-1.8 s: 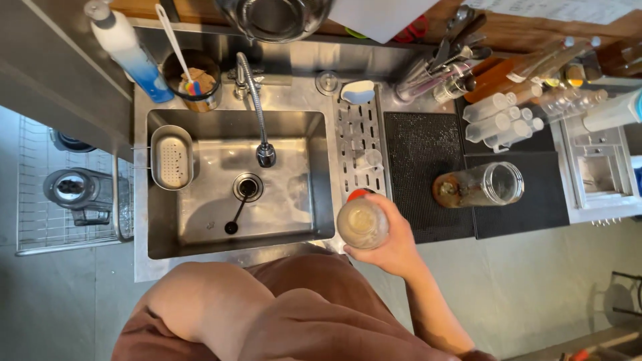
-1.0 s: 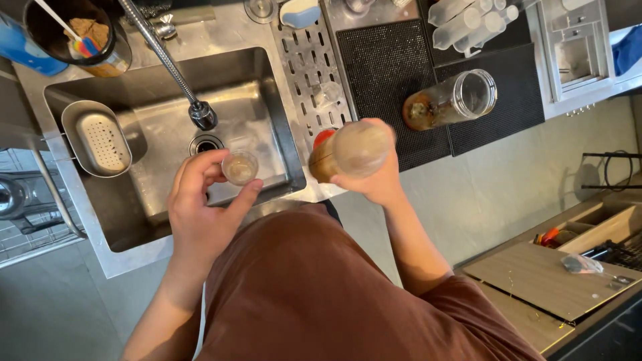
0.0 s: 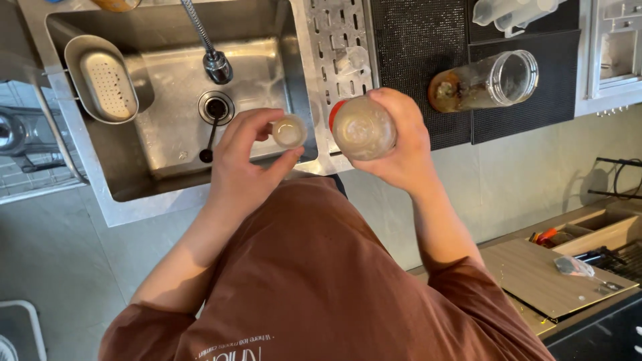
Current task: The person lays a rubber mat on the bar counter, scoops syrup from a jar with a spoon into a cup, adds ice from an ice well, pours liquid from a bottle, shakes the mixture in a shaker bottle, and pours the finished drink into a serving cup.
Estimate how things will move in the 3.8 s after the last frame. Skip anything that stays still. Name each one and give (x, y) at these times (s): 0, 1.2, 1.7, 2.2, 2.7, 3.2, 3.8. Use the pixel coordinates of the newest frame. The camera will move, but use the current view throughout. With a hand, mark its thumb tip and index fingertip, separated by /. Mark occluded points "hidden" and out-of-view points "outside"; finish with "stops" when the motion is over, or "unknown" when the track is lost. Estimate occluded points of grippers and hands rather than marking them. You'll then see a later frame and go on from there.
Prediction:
clear plastic shaker cup: (361, 130) (354, 137) (362, 139) (392, 144) (417, 184) (368, 153) (276, 144)
translucent domed shaker lid: (363, 128) (360, 132) (365, 133) (401, 137) (430, 176) (389, 145) (327, 77)
small clear shaker cap: (289, 131) (302, 130) (343, 148) (425, 184) (354, 72) (333, 40) hidden
left hand: (297, 147)/(277, 112) (313, 147)/(288, 111) (387, 342)/(398, 354) (446, 164)/(423, 120) (313, 58)/(317, 38) (326, 162)/(339, 113) (289, 176)/(268, 119)
right hand: (350, 149)/(376, 93) (350, 165)/(365, 93) (342, 166)/(376, 101) (372, 167)/(405, 113) (395, 196)/(439, 156) (351, 177)/(393, 122) (314, 125)/(337, 51)

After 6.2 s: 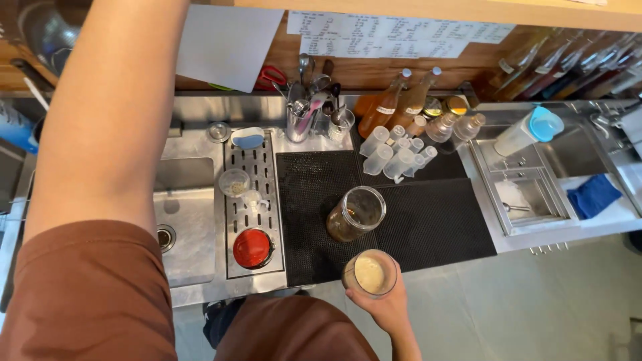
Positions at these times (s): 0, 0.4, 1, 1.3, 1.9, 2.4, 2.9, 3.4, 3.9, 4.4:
clear plastic shaker cup: (370, 274) (348, 258) (347, 231) (327, 202) (304, 188) (302, 186) (301, 181) (302, 180) (259, 196) (164, 289)
tall ribbed drinking glass: hidden hidden (240, 225) (271, 234) (266, 238) (265, 239) (266, 239) (263, 241) (252, 241) outside
right hand: (348, 289)/(373, 255) (329, 278)/(345, 236) (323, 258)/(342, 214) (313, 221)/(335, 170) (296, 208)/(295, 173) (301, 207)/(288, 181) (297, 206)/(285, 187) (289, 201)/(268, 210) (261, 207)/(238, 190) (177, 300)/(172, 265)

